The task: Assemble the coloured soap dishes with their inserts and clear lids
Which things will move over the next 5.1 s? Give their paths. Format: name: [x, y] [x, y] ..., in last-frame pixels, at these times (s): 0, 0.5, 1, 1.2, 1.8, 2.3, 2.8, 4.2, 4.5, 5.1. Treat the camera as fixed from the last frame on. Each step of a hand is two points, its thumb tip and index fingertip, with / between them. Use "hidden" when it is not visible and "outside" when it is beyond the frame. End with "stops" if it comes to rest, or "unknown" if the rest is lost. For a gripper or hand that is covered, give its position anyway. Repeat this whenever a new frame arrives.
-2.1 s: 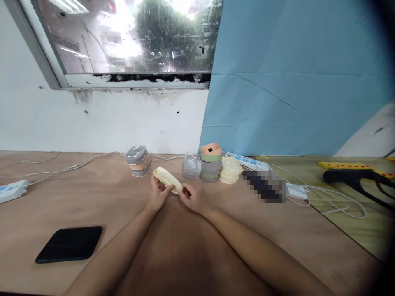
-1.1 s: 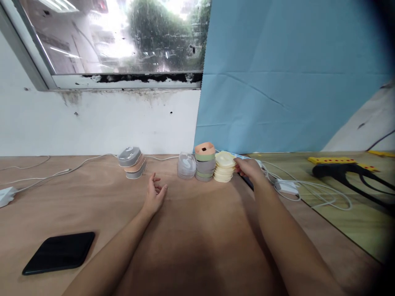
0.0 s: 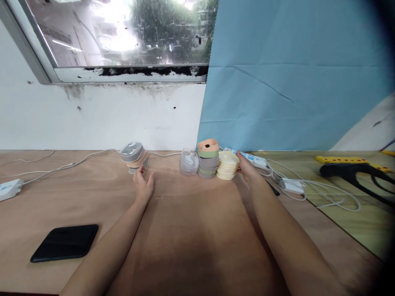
grey soap dish: [132, 153] [132, 153] [132, 153] [132, 153] [131, 155] [166, 180] [172, 188] [172, 196] stops
clear plastic lid: [131, 148] [131, 148] [131, 148] [131, 148] [130, 150] [166, 175] [172, 182] [189, 161] stops
left hand: [151, 173]/[144, 166] [148, 171]/[135, 163] [139, 160]/[113, 154] [139, 159]/[116, 152] [139, 159]/[117, 151] [168, 193]/[157, 172] [171, 201]/[163, 173] [169, 204]/[167, 179] stops

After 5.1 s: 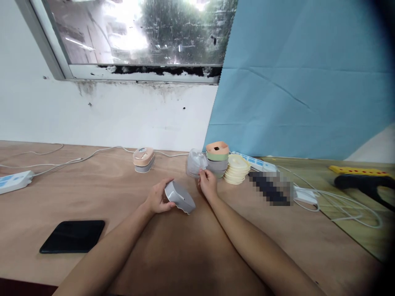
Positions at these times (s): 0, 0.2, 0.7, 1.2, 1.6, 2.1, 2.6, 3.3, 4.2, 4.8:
grey soap dish: [180, 197] [180, 195] [174, 185] [175, 184] [175, 180] [189, 178] [212, 191] [212, 187] stops
cream soap dish insert: hidden hidden hidden [169, 183] [166, 183] [175, 188] [181, 188] [184, 188] [189, 192] [262, 159]
left hand: [176, 205]/[174, 179] [175, 203]/[173, 179] [171, 195]/[162, 170] unknown
right hand: [201, 169]/[199, 176] [195, 173]/[196, 169] [181, 198]/[181, 178] [174, 207]/[171, 184] [179, 194]/[178, 188] [202, 180]/[199, 171] [225, 182]/[222, 180] [215, 185]/[212, 184] [196, 202]/[193, 195] [258, 173]/[262, 174]

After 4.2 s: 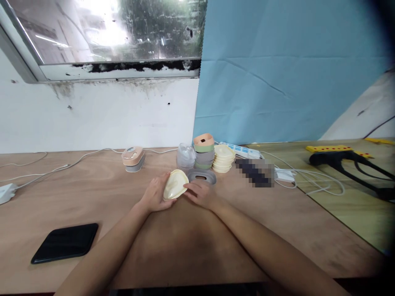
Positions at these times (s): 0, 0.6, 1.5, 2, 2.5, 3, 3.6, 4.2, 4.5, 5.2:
cream soap dish insert: [176, 184] [241, 146] [223, 150] stops
peach soap dish: [133, 158] [133, 158] [133, 158] [133, 158] [133, 157] [132, 162] [173, 190] [152, 174] stops
clear plastic lid: [132, 153] [132, 153] [132, 153] [132, 153] [132, 153] [131, 157] [174, 183] [193, 167] [182, 181] [189, 161]
left hand: [175, 199]/[170, 172] [169, 189]/[162, 168] [168, 188]/[165, 171] [160, 179]/[156, 166] [140, 162]/[124, 153] [137, 167]/[120, 162] [167, 201]/[164, 176] [153, 179]/[141, 166] stops
right hand: [186, 193]/[183, 187] [241, 160]/[245, 160] [236, 160]/[254, 153] [225, 164]/[233, 157] [182, 199]/[177, 197] [181, 190]/[178, 183] [180, 203]/[178, 177] [199, 182]/[195, 166] [198, 177]/[192, 178] [201, 164]/[200, 160]

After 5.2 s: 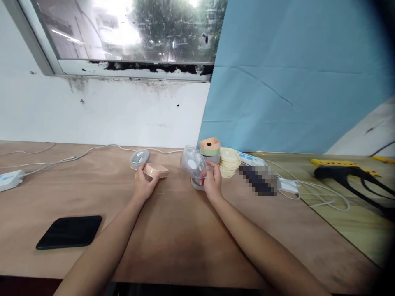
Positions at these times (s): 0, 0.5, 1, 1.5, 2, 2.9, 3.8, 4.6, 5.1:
peach soap dish: [156, 171] [156, 172] [157, 172] [160, 176] [167, 181] [171, 179] [209, 180] [206, 184] [206, 176]
clear plastic lid: [195, 163] [191, 158] [191, 156] stops
left hand: [157, 175]/[145, 163] [158, 175]/[146, 163] [158, 176]/[146, 163] [159, 178]/[149, 164] [172, 190]/[155, 165] [171, 189]/[154, 165] [171, 194]/[157, 166] [170, 189]/[155, 165] [169, 190]/[155, 165]
right hand: [207, 167]/[206, 163] [205, 156]/[203, 158] [199, 158]/[199, 157] [175, 199]/[171, 189] [174, 197]/[176, 194] [184, 186]/[176, 176] [217, 184]/[225, 169] [216, 185]/[209, 178] [208, 188]/[205, 187]

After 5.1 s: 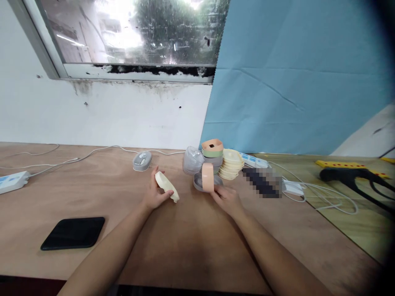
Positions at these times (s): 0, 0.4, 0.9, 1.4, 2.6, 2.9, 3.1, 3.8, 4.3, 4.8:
peach soap dish: [208, 178] [216, 171] [207, 181] stops
right hand: [210, 190]/[207, 189] [214, 183]/[213, 184] [211, 186]/[205, 184] [209, 186]/[205, 183] [211, 187]/[208, 187] [211, 186]/[207, 186] [211, 186]/[207, 187] [211, 186]/[207, 187] [209, 187]/[205, 188] [209, 188]/[204, 188]

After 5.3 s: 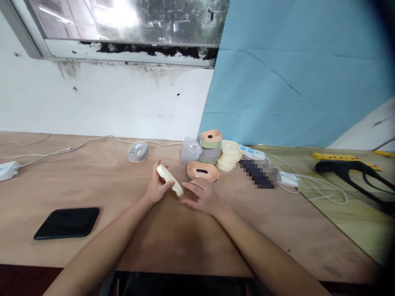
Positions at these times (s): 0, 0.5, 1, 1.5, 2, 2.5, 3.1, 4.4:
cream soap dish insert: [170, 180] [176, 187] [206, 158] [234, 142] stops
grey soap dish: [138, 154] [138, 154] [138, 154] [138, 154] [138, 154] [139, 152] [165, 182] [159, 172]
clear plastic lid: [138, 149] [138, 149] [138, 149] [138, 149] [138, 149] [139, 146] [165, 175] [158, 161]
left hand: [173, 182]/[160, 160] [173, 175]/[170, 167] [162, 173]/[158, 159] [163, 174]/[157, 159] [158, 166]/[154, 158] [148, 159]/[138, 150] [169, 180]/[167, 169] [164, 174]/[154, 158]
right hand: [185, 200]/[183, 184] [185, 211]/[184, 192] [213, 180]/[209, 178] [244, 149]/[242, 148] [235, 152]/[235, 149] [173, 208]/[173, 209] [176, 197]/[174, 195] [180, 193]/[177, 188]

